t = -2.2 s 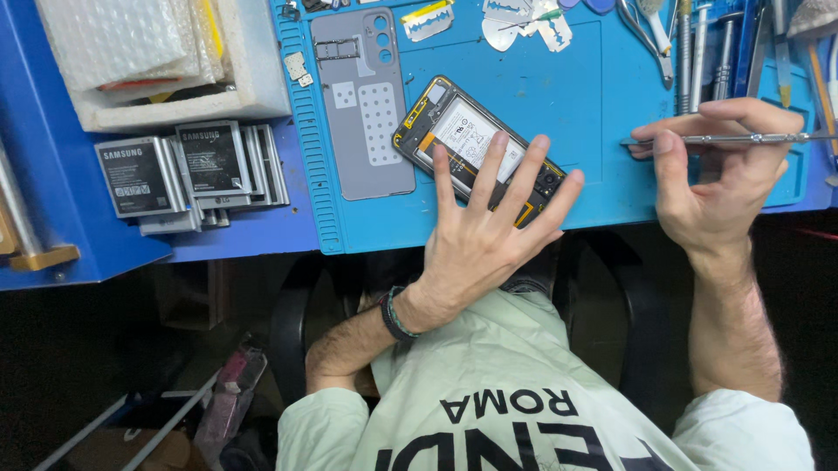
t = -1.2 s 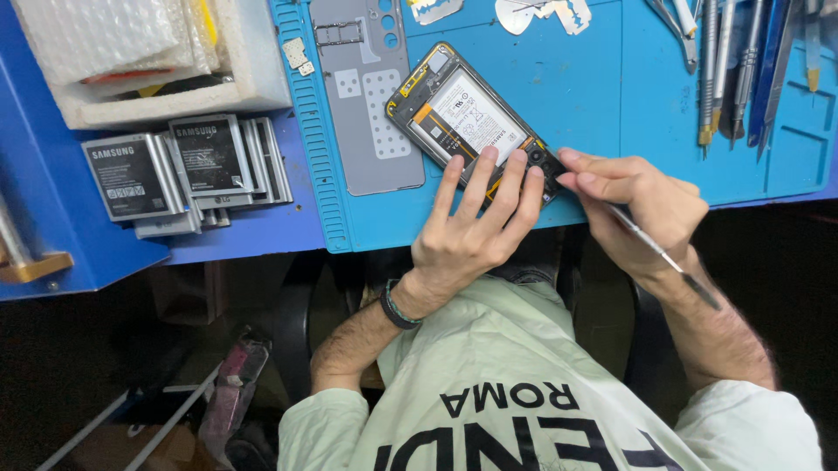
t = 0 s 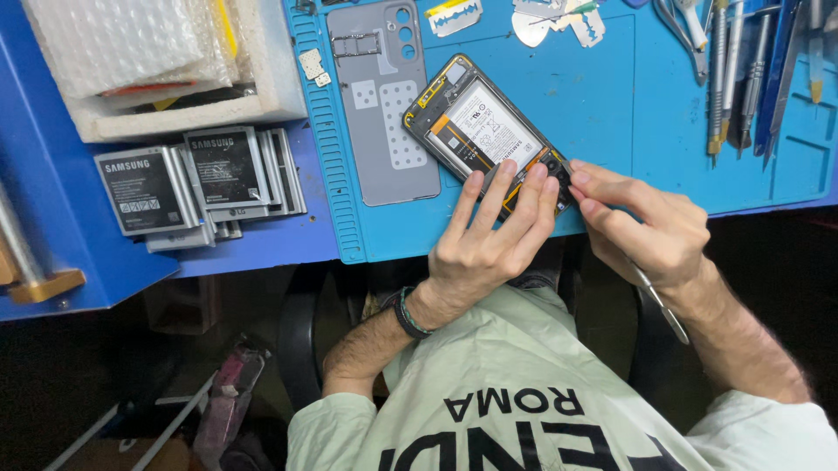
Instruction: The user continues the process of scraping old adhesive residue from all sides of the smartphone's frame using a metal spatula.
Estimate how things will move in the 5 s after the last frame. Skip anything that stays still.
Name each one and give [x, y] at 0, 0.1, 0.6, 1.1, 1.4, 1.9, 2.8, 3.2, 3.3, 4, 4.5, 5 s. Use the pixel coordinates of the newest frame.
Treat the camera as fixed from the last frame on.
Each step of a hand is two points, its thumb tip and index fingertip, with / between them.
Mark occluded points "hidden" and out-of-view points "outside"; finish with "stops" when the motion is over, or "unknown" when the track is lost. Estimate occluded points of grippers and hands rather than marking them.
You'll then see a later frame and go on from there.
metal spatula: [628, 259] [629, 255] [632, 257] [621, 244] [621, 241] [622, 236] [616, 233] [629, 238] [619, 229] [650, 279] [666, 237] [639, 234]
right hand: [585, 197]/[592, 214] [582, 190]/[593, 209] [581, 194]/[596, 216] [575, 178]/[581, 199] [574, 171]/[586, 201] [571, 175]/[583, 194] [570, 170]/[575, 192] [579, 178]/[589, 203] [571, 169]/[579, 192] [615, 210]/[619, 226] [576, 168]/[592, 187] [577, 172]/[587, 193]

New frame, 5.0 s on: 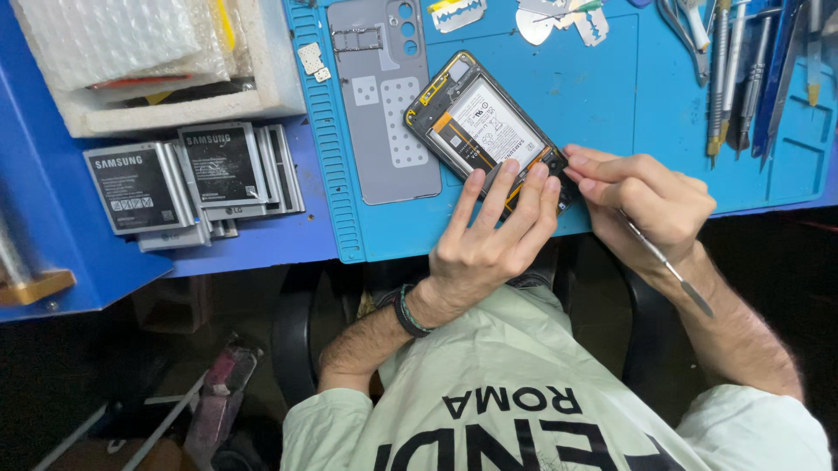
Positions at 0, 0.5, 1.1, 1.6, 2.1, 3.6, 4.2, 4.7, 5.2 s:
metal spatula: [638, 234] [646, 251] [635, 239] [632, 237] [636, 236] [643, 235] [625, 237] [613, 222] [616, 225]
right hand: [577, 172]/[587, 193] [573, 177]/[596, 206] [594, 176]/[595, 209] [590, 182]/[591, 205] [589, 175]/[593, 203] [573, 156]/[594, 186] [562, 170]/[577, 194] [555, 159]/[567, 180] [560, 161]/[572, 182]

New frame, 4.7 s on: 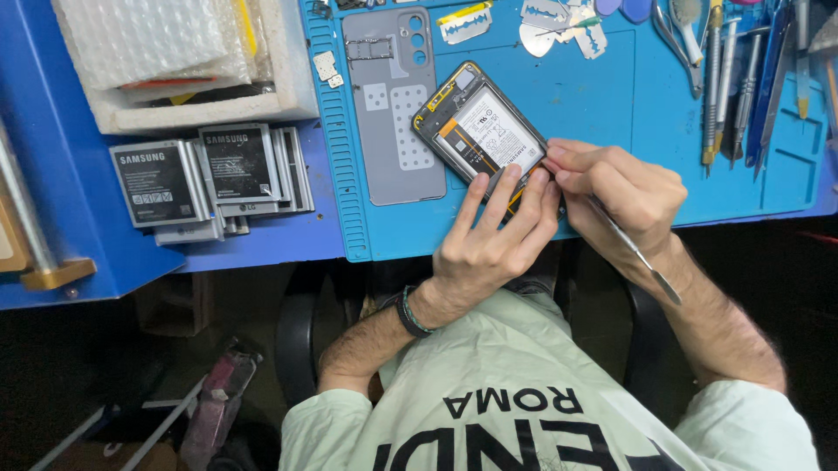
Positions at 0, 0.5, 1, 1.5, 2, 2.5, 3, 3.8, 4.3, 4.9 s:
metal spatula: [611, 228] [614, 230] [610, 227] [610, 228] [675, 118] [606, 127] [555, 173] [602, 198] [624, 119] [722, 141]
right hand: [556, 167]/[567, 186] [561, 169]/[572, 189] [571, 167]/[573, 192] [569, 166]/[571, 191] [629, 112]/[594, 127] [541, 135]/[552, 136] [595, 125]/[569, 142] [585, 159]/[588, 157] [546, 122]/[590, 121] [783, 114]/[735, 110]

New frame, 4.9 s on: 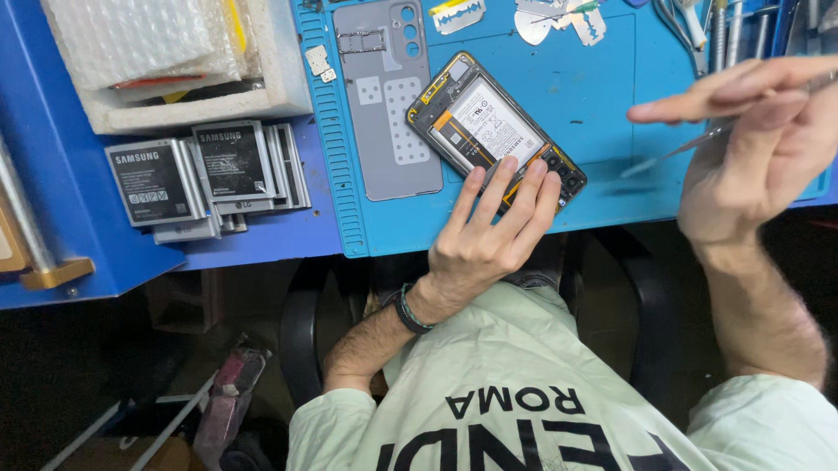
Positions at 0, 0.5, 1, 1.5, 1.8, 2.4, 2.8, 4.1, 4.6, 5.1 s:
metal spatula: [727, 127] [705, 198] [623, 244] [615, 234] [611, 233] [620, 229] [621, 237] [621, 220] [616, 228] [604, 218]
left hand: [545, 189]/[555, 177] [516, 187]/[535, 152] [524, 185]/[539, 152] [524, 182]/[538, 152] [525, 185]/[539, 152] [524, 183]/[538, 153] [523, 185]/[538, 152] [529, 183]/[540, 156] [533, 181]/[533, 165] [531, 184]/[535, 166]
right hand: [791, 96]/[741, 94] [599, 163]/[619, 163] [573, 176]/[578, 190] [562, 164]/[570, 182] [566, 163]/[573, 190] [570, 163]/[582, 197] [564, 170]/[574, 196] [561, 159]/[574, 182] [560, 158]/[573, 187] [551, 151]/[566, 178]

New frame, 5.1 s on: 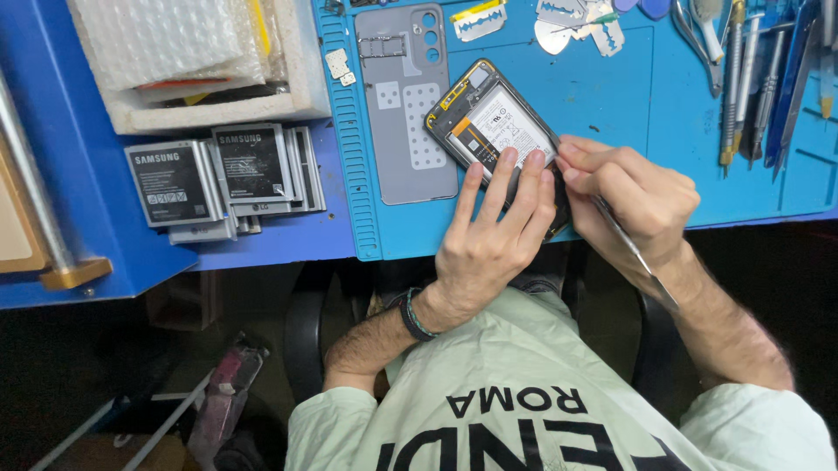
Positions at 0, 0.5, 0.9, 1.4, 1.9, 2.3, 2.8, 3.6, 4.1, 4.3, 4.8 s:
metal spatula: [617, 229] [618, 221] [615, 216] [615, 218] [624, 217] [648, 214] [640, 240] [628, 210] [622, 213] [609, 207] [622, 211]
right hand: [564, 161]/[579, 189] [560, 158]/[579, 183] [554, 155]/[574, 180] [558, 156]/[575, 181] [559, 155]/[578, 177] [573, 138]/[596, 163] [576, 170]/[591, 194] [562, 149]/[576, 171] [557, 151]/[576, 172] [550, 146]/[567, 169] [560, 153]/[574, 169]

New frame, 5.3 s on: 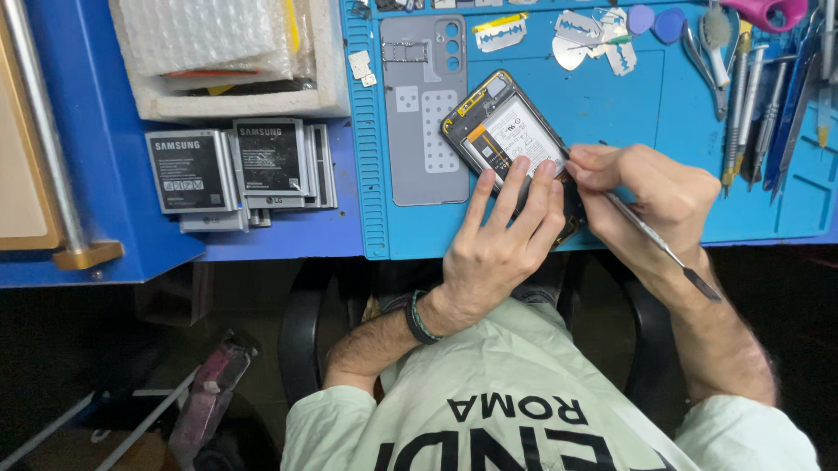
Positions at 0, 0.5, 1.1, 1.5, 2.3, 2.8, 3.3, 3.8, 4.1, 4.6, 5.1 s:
metal spatula: [639, 224] [775, 179] [587, 169] [660, 142] [645, 137] [591, 131] [603, 142] [700, 139] [743, 201] [714, 217] [618, 232]
right hand: [577, 167]/[589, 185] [771, 149]/[705, 167] [586, 135]/[585, 145] [613, 120]/[651, 151] [614, 110]/[640, 144] [562, 127]/[564, 131] [580, 133]/[581, 129] [668, 109]/[656, 142] [724, 207]/[667, 190] [635, 169]/[656, 174] [571, 172]/[581, 186]

